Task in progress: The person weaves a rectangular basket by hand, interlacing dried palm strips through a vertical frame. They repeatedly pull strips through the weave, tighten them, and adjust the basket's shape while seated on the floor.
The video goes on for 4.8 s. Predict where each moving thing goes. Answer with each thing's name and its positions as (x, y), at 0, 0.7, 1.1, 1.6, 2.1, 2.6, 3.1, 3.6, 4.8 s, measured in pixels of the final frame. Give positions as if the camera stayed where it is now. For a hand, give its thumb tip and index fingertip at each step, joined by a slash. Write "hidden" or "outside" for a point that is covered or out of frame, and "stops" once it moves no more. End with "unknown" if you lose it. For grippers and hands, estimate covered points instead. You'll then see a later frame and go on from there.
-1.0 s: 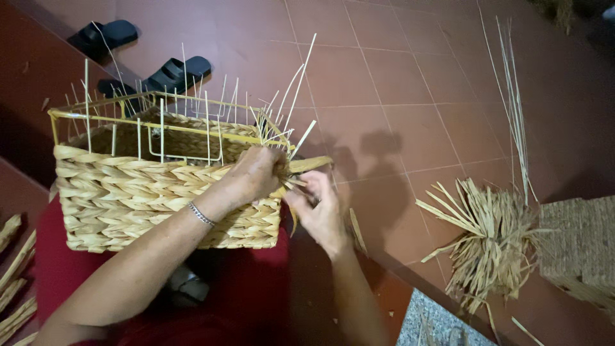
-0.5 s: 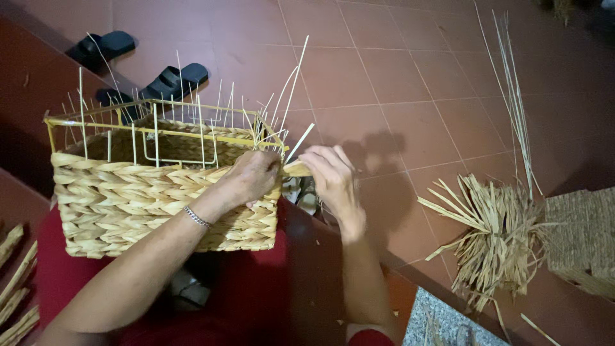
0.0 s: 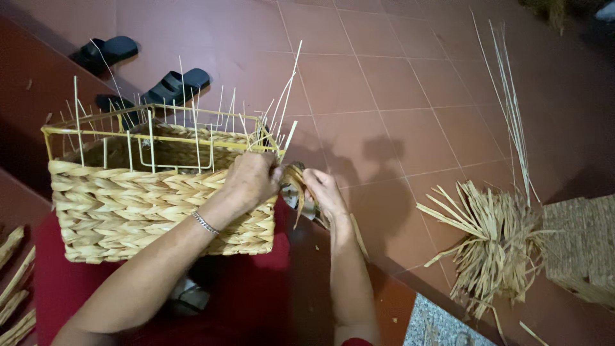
woven rectangular basket: (161, 192) (196, 190) (263, 181) (276, 200) (275, 190) (277, 185) (279, 181) (278, 184) (285, 184)
left hand: (277, 168)/(273, 173) (240, 155)/(217, 171) (208, 145)/(199, 161) (183, 195)/(185, 204) (199, 198)/(191, 190) (200, 206)/(198, 181) (209, 202)/(207, 181) (223, 201)/(217, 198) (210, 228)/(188, 208)
right hand: (303, 171)/(295, 176) (303, 170)/(307, 173) (357, 170)/(362, 168) (358, 199)/(375, 190) (284, 178)/(280, 163) (242, 202)/(236, 181) (237, 202)/(228, 183) (239, 175)/(235, 175) (367, 181)/(380, 175)

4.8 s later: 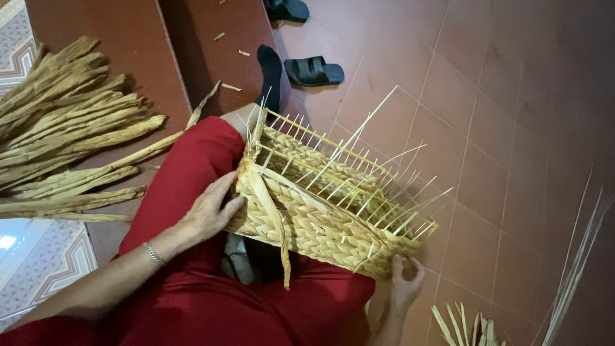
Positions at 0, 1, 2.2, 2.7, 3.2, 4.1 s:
woven rectangular basket: (325, 207) (314, 210) (318, 204) (321, 201) (313, 195) (300, 199)
long dried palm strip: hidden hidden hidden (67, 143) (75, 139) (282, 219)
left hand: (241, 199)/(236, 170) (247, 151)/(253, 130) (282, 136)/(279, 128) (209, 110)/(208, 106) (125, 113)/(125, 112) (287, 223)/(276, 233)
right hand: (395, 255)/(409, 259) (369, 281)/(395, 285) (298, 190)/(305, 193) (333, 190)/(334, 200) (329, 187)/(334, 187) (302, 220)/(287, 199)

